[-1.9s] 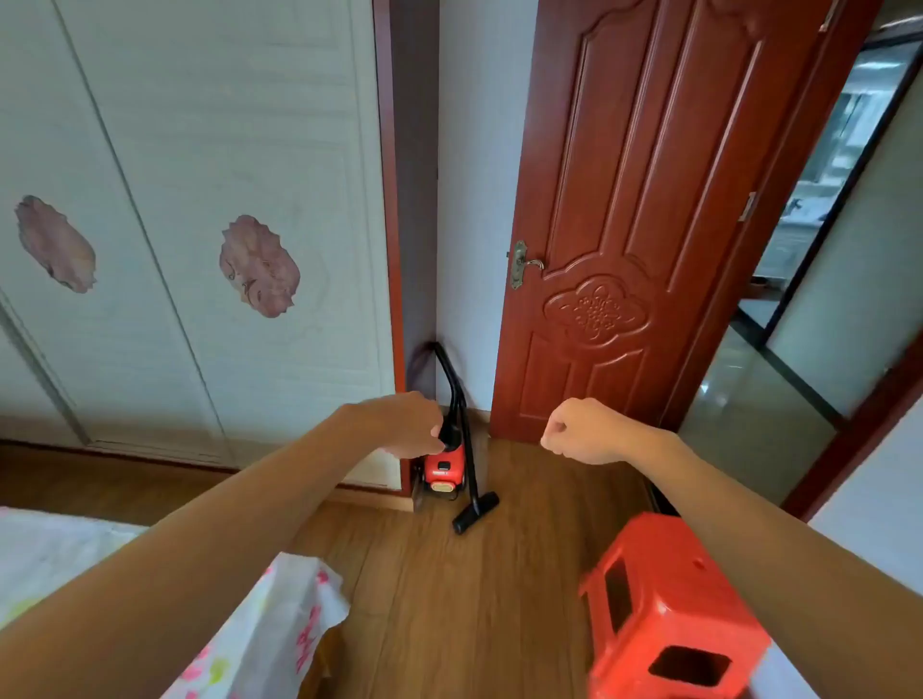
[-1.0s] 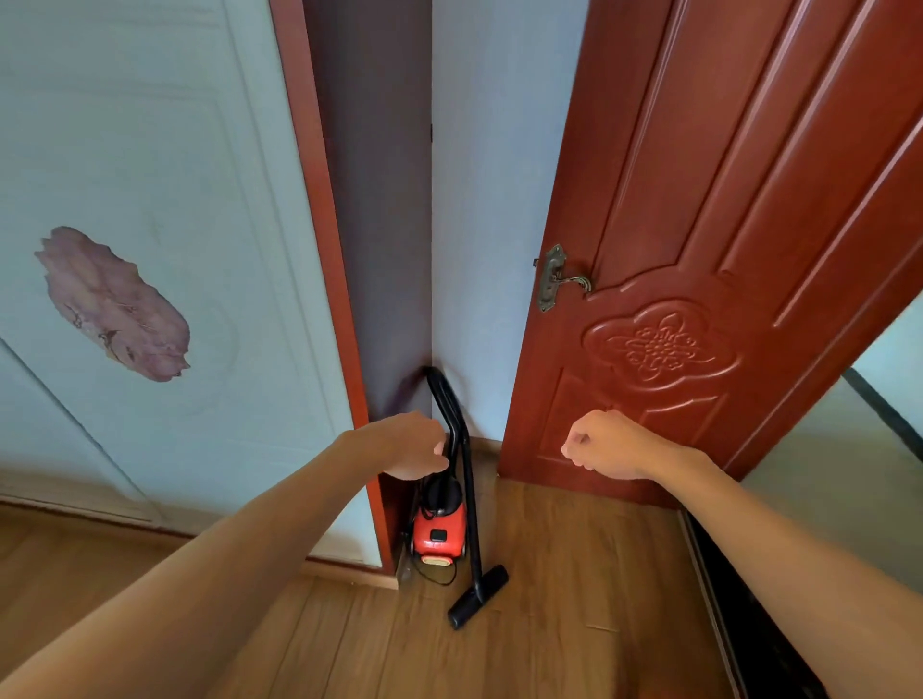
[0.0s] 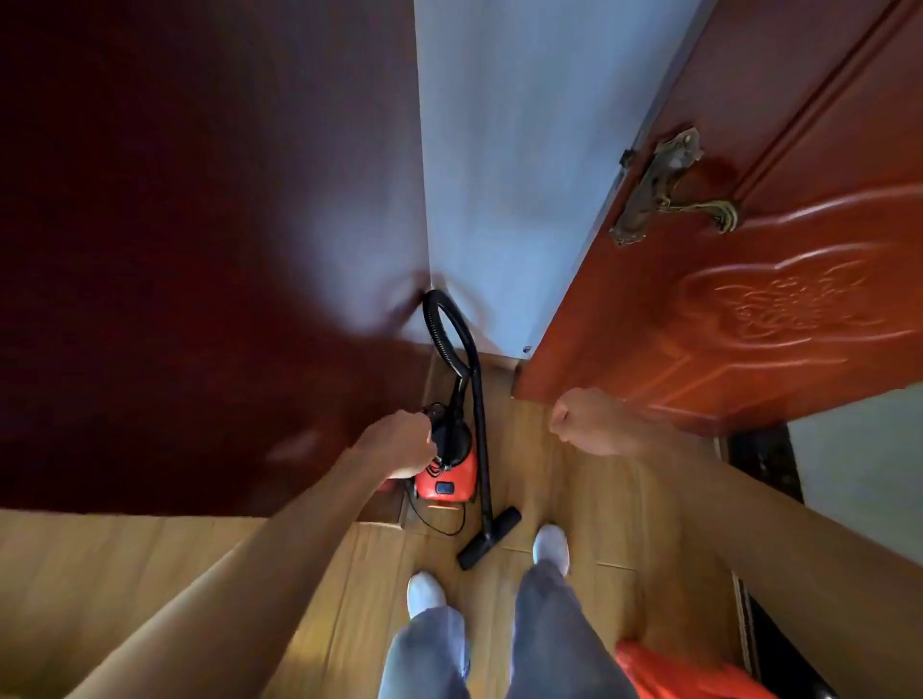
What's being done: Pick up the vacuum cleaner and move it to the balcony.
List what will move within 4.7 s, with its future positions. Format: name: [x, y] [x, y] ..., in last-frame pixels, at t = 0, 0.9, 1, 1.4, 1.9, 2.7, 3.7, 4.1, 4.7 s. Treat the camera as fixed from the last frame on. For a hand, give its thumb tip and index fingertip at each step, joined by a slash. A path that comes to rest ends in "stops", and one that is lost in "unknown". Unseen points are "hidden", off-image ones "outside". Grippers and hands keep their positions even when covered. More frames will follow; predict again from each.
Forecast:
red and black vacuum cleaner: [447, 461] [447, 461] [447, 461] [447, 461] [447, 461] [447, 461] [449, 463] [451, 472] [472, 467]
black vacuum wand with hose: [482, 444] [482, 444] [482, 444] [482, 444] [482, 444] [482, 444] [488, 448] [496, 456] [518, 443]
black power cord with plug: [434, 432] [434, 432] [434, 432] [437, 436] [439, 442] [444, 459] [449, 443] [450, 455] [471, 449]
left hand: [426, 441]/[420, 442] [432, 454]/[416, 448] [433, 453]/[411, 446] [434, 436]/[421, 434] [427, 444]/[423, 446] [454, 442]/[459, 451] [465, 438]/[449, 437] [466, 450]/[457, 457] [494, 439]/[484, 459]
right hand: [564, 421]/[563, 438] [473, 462]/[469, 461] [466, 460]/[463, 460] [466, 465]/[463, 464] [457, 450]/[455, 446] [444, 455]/[445, 449] [473, 449]/[476, 446] [477, 450]/[479, 451] [501, 430]/[503, 430]

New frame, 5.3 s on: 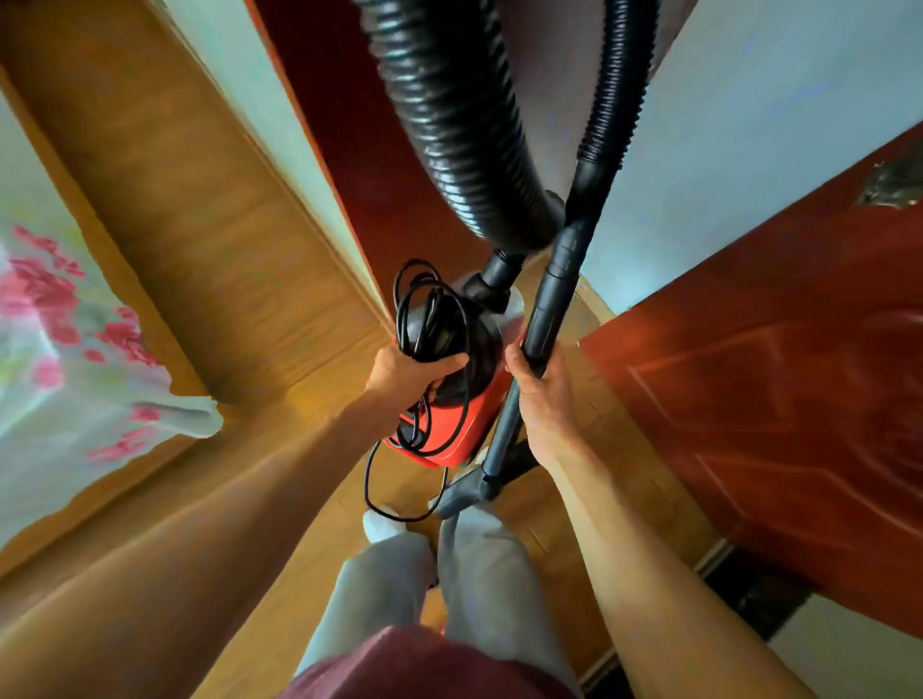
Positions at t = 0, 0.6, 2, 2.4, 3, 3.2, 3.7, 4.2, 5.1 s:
red and black vacuum cleaner: [450, 375] [102, 655] outside hidden hidden hidden hidden hidden hidden
black vacuum wand with hose: [534, 357] [188, 453] outside hidden hidden hidden hidden hidden hidden
black power cord with plug: [428, 360] [45, 648] outside hidden hidden hidden hidden hidden hidden
left hand: [467, 361]/[437, 377] [101, 595]/[88, 634] outside unknown
right hand: [506, 346]/[517, 338] [155, 494]/[170, 466] outside unknown

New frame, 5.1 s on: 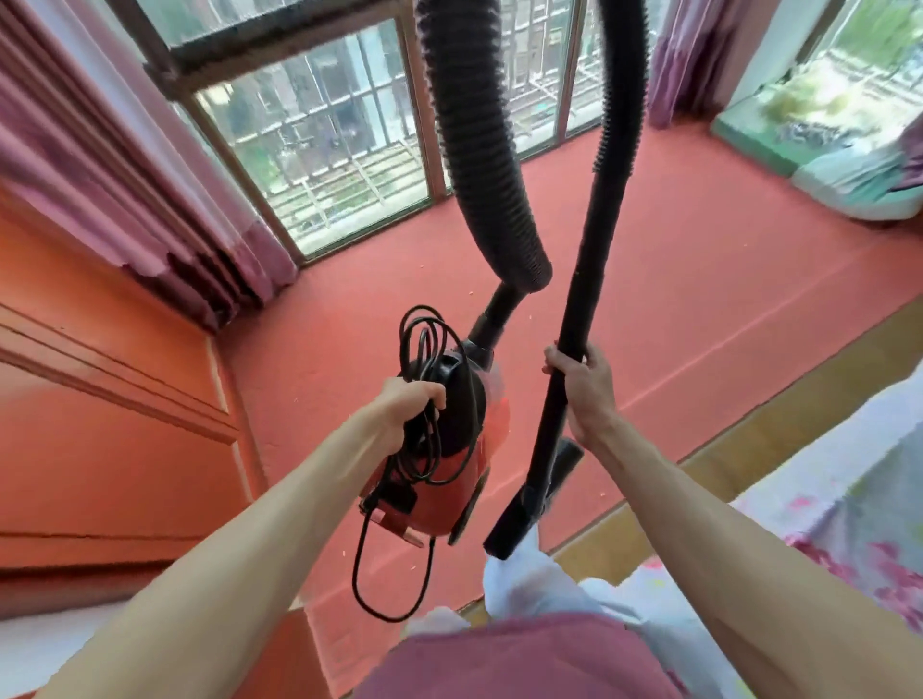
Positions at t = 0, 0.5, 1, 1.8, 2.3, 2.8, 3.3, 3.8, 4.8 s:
red and black vacuum cleaner: [438, 440] [514, 280] [604, 186] [773, 95] [810, 72] [798, 78] [802, 121] [764, 170] [724, 227]
black vacuum wand with hose: [568, 360] [657, 227] [739, 165] [920, 53] outside [909, 16] [850, 50] [790, 133] [732, 210]
black power cord with plug: [430, 396] [524, 211] [631, 110] [819, 7] outside [842, 1] [833, 52] [788, 126] [735, 199]
left hand: [443, 409]/[443, 400] [529, 223]/[530, 221] [630, 120]/[631, 116] [819, 17]/[823, 10] outside outside/[845, 1] [843, 47]/[837, 52] [794, 122]/[790, 123] [737, 192]/[738, 196]
right hand: [545, 351]/[552, 345] [637, 197]/[645, 197] [736, 110]/[742, 112] [918, 4]/[922, 8] outside outside [867, 16]/[864, 14] [800, 111]/[798, 110] [736, 191]/[730, 193]

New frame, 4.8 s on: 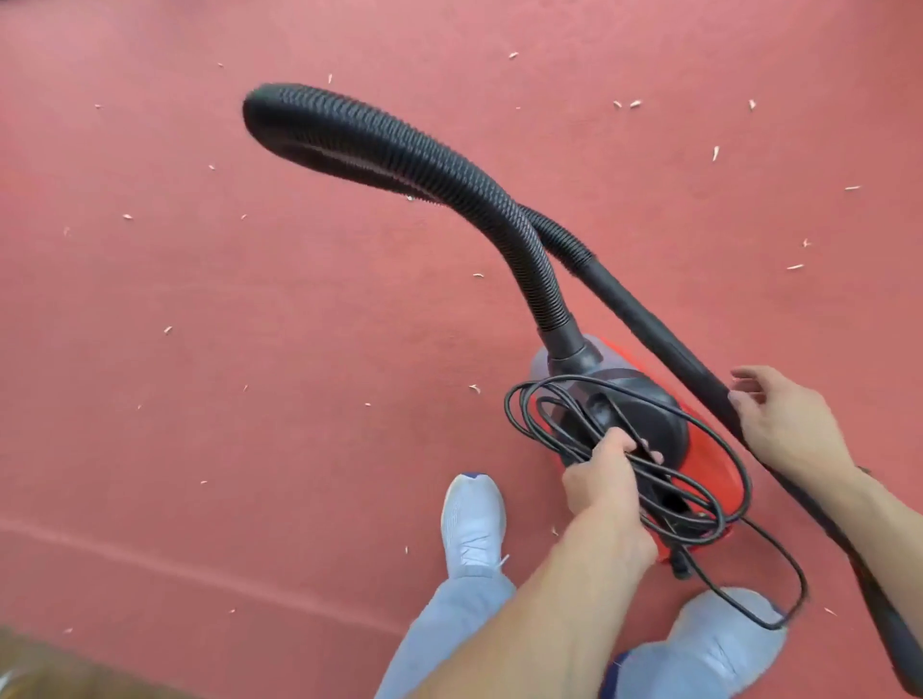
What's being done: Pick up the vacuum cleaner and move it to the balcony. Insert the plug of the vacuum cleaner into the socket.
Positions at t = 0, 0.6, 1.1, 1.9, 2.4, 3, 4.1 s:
red and black vacuum cleaner: [637, 440] [621, 418] stops
black vacuum wand with hose: [728, 406] [695, 392] stops
black power cord with plug: [623, 458] [617, 478] hidden hidden hidden hidden hidden
left hand: [644, 449]/[654, 450] [666, 486]/[671, 487] unknown
right hand: [734, 400]/[730, 382] [742, 506]/[717, 471] unknown

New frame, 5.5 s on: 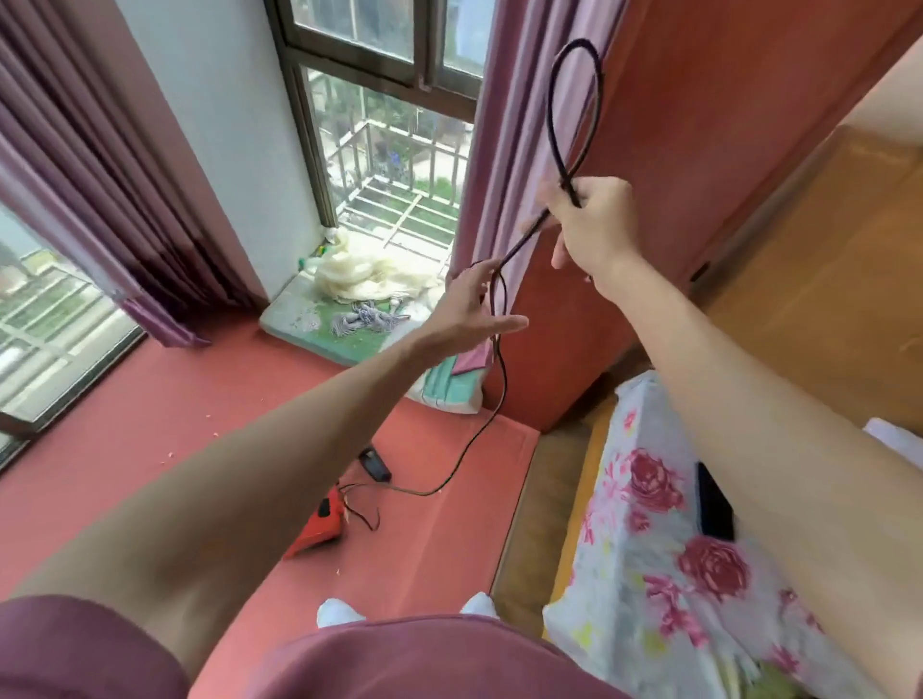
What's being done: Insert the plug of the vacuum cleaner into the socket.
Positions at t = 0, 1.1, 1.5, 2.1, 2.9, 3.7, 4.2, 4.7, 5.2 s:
black power cord with plug: [555, 213] [721, 257] [762, 279] [743, 250] [685, 264] [676, 266] [670, 269] [676, 261] [487, 472]
left hand: [523, 323]/[504, 272] [639, 278]/[656, 297] [710, 280]/[735, 297] [721, 296]/[725, 304] [663, 304]/[662, 312] [652, 307]/[651, 311] unknown
right hand: [552, 183]/[548, 223] [780, 292]/[761, 280] [761, 277]/[751, 273] [741, 246]/[735, 251] [678, 268]/[675, 266] [674, 268]/[667, 270] [672, 268]/[666, 271] [675, 263]/[668, 271] [697, 265]/[702, 266]

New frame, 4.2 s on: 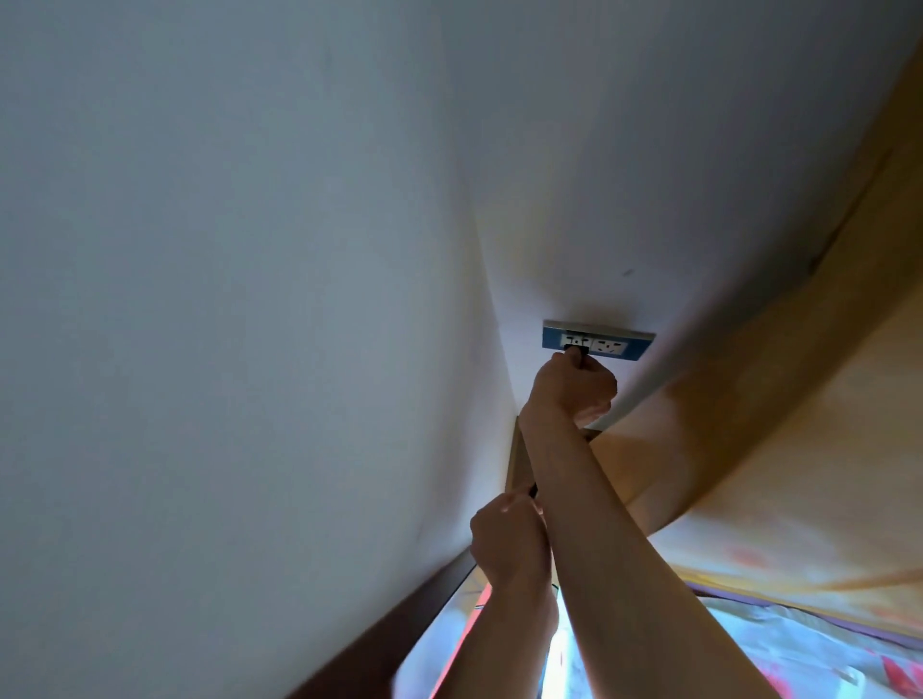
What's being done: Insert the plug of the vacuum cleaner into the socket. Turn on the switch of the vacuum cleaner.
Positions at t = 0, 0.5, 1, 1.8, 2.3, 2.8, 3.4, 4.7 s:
black power cord with plug: [575, 353] [575, 348] [445, 606] stops
right hand: [578, 354]/[571, 354] [578, 347]/[575, 354] [564, 456]/[561, 488] unknown

